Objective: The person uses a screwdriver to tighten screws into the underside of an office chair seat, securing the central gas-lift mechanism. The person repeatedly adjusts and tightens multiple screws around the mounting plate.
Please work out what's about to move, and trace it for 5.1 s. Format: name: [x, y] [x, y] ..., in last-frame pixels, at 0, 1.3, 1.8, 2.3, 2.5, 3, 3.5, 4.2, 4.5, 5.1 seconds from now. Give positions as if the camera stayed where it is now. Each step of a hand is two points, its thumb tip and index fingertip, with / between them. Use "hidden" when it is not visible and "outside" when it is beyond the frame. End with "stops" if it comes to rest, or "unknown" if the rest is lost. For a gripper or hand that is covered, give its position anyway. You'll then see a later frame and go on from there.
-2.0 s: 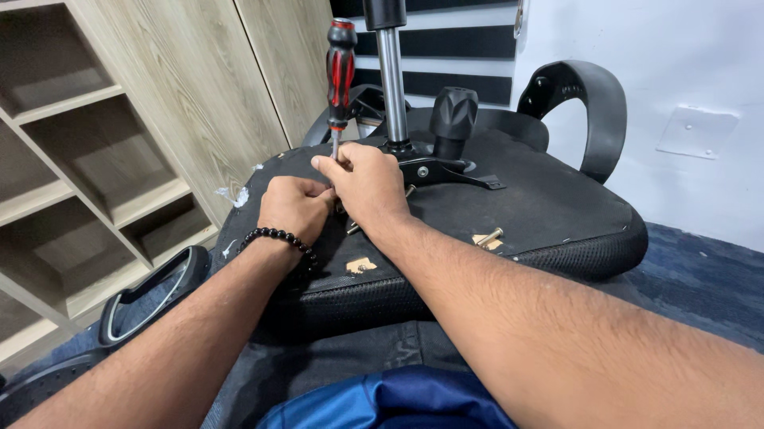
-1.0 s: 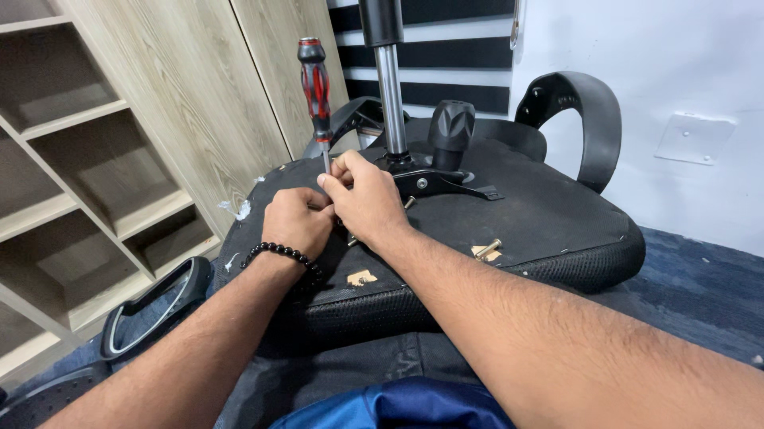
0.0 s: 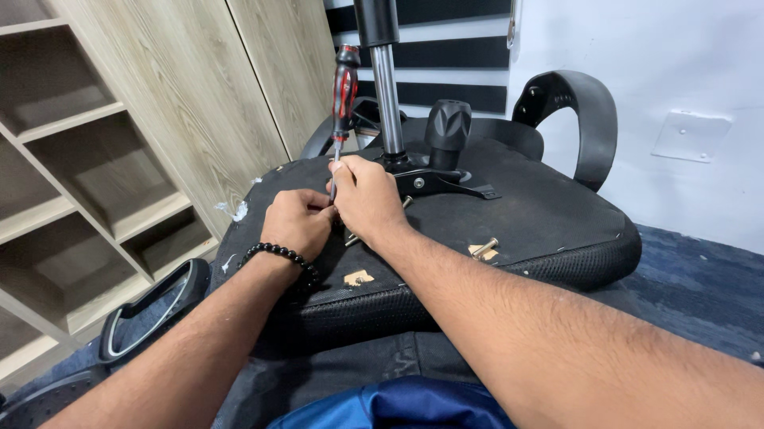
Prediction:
red and black screwdriver: [341, 119] [328, 118] [354, 124] [348, 120] [348, 121] [322, 120] [332, 119] [325, 118] [336, 119] [320, 120]
left hand: [336, 209]/[329, 206] [340, 209]/[322, 211] [331, 209]/[329, 212] [336, 208]/[332, 204] [335, 202]/[326, 201] [329, 201]/[322, 202] [334, 203]/[328, 200] [334, 208]/[319, 191] [333, 209]/[315, 184] [341, 209]/[317, 197]
right hand: [334, 165]/[327, 172] [325, 170]/[325, 174] [330, 169]/[322, 170] [325, 168]/[327, 180] [322, 171]/[333, 189] [325, 169]/[321, 173] [324, 176]/[331, 181] [323, 175]/[328, 178] [327, 175]/[330, 178] [319, 176]/[326, 177]

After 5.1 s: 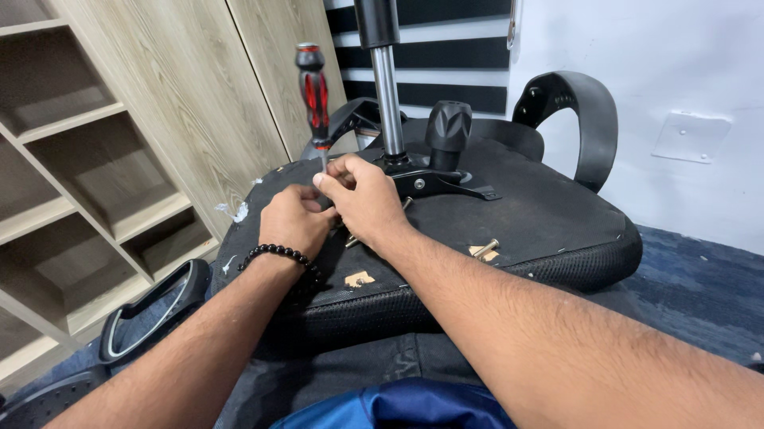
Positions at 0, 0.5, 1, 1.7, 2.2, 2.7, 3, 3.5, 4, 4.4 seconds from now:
red and black screwdriver: [319, 122] [330, 120] [329, 122] [321, 122] [323, 122] [307, 123] [343, 123] [335, 121] [344, 122] [351, 125]
left hand: [340, 210]/[316, 198] [332, 209]/[315, 186] [334, 209]/[317, 190] [332, 207]/[320, 192] [337, 209]/[314, 191] [332, 210]/[314, 193] [335, 212]/[306, 184] [336, 211]/[309, 186] [337, 210]/[317, 189] [339, 211]/[323, 198]

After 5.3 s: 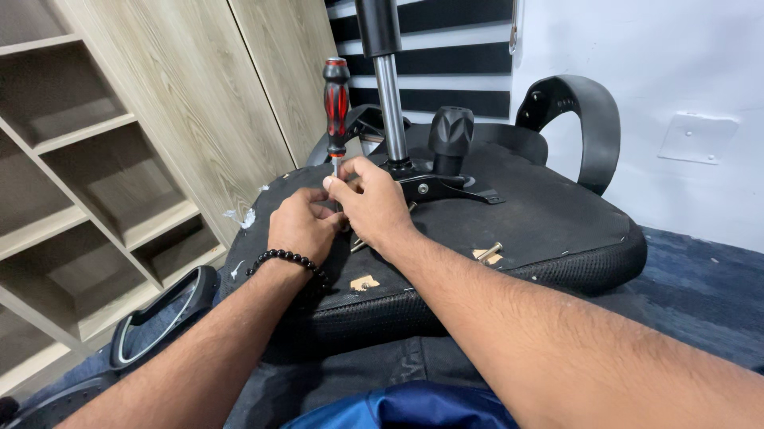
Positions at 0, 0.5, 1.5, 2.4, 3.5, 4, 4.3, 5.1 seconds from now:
red and black screwdriver: [335, 131] [335, 132] [341, 131] [323, 133] [323, 135] [316, 136] [333, 134] [340, 135]
right hand: [330, 184]/[338, 185] [329, 179]/[330, 181] [330, 185]/[330, 187] [325, 190]/[336, 193] [320, 189]/[331, 197] [326, 188]/[322, 186] [329, 185]/[333, 185] [331, 184]/[332, 185]

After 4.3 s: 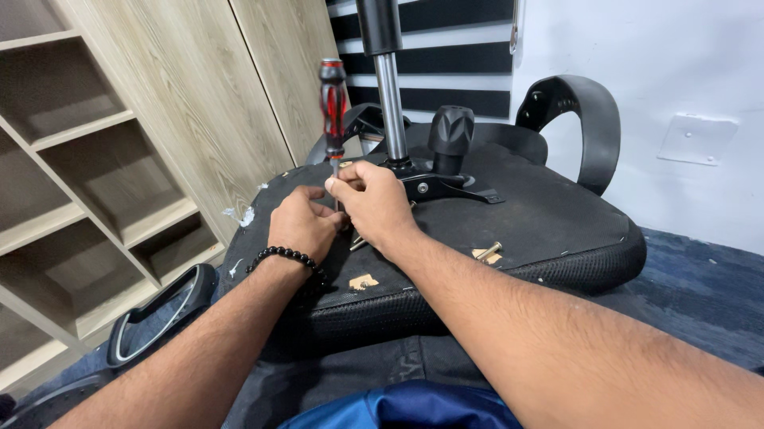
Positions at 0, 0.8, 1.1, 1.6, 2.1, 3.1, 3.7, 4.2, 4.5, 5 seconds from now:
left hand: [342, 216]/[322, 197] [349, 215]/[321, 194] [345, 218]/[322, 193] [347, 215]/[320, 191] [346, 215]/[310, 185] [342, 216]/[316, 187] [339, 218]/[320, 191] [337, 215]/[328, 197] [339, 212]/[329, 196] [347, 213]/[332, 204]

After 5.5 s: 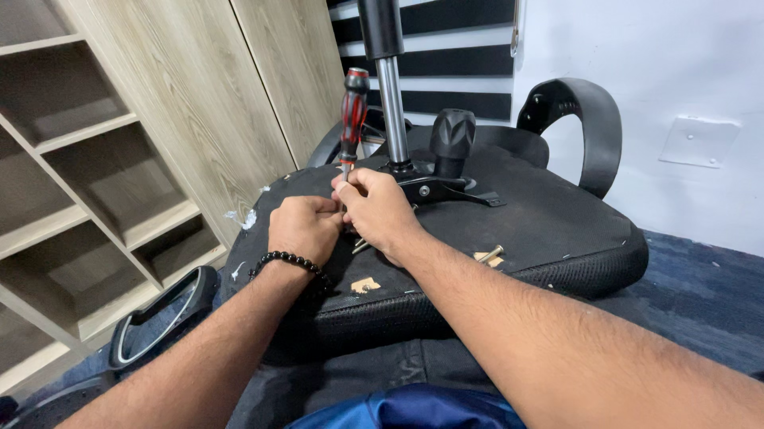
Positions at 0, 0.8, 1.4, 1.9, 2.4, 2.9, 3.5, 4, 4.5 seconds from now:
red and black screwdriver: [350, 139] [339, 134] [346, 137] [340, 138] [332, 138] [341, 139] [346, 140] [339, 140] [335, 138]

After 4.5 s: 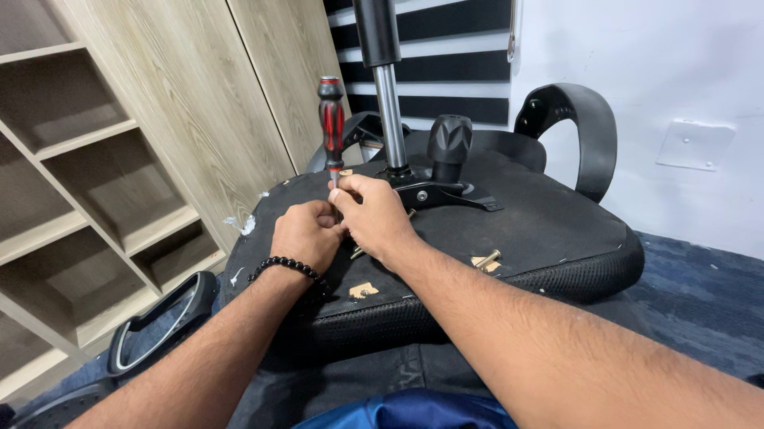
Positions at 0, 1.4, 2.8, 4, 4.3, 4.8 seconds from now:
red and black screwdriver: [333, 145] [345, 148] [349, 148] [353, 150] [348, 148] [340, 148]
left hand: [348, 225]/[334, 218] [342, 222]/[331, 216] [344, 228]/[332, 210] [342, 231]/[328, 208] stops
right hand: [332, 192]/[328, 186] [332, 193]/[340, 201] [339, 191]/[341, 195] [334, 193]/[345, 199] [332, 194]/[333, 195] [332, 193]/[332, 200]

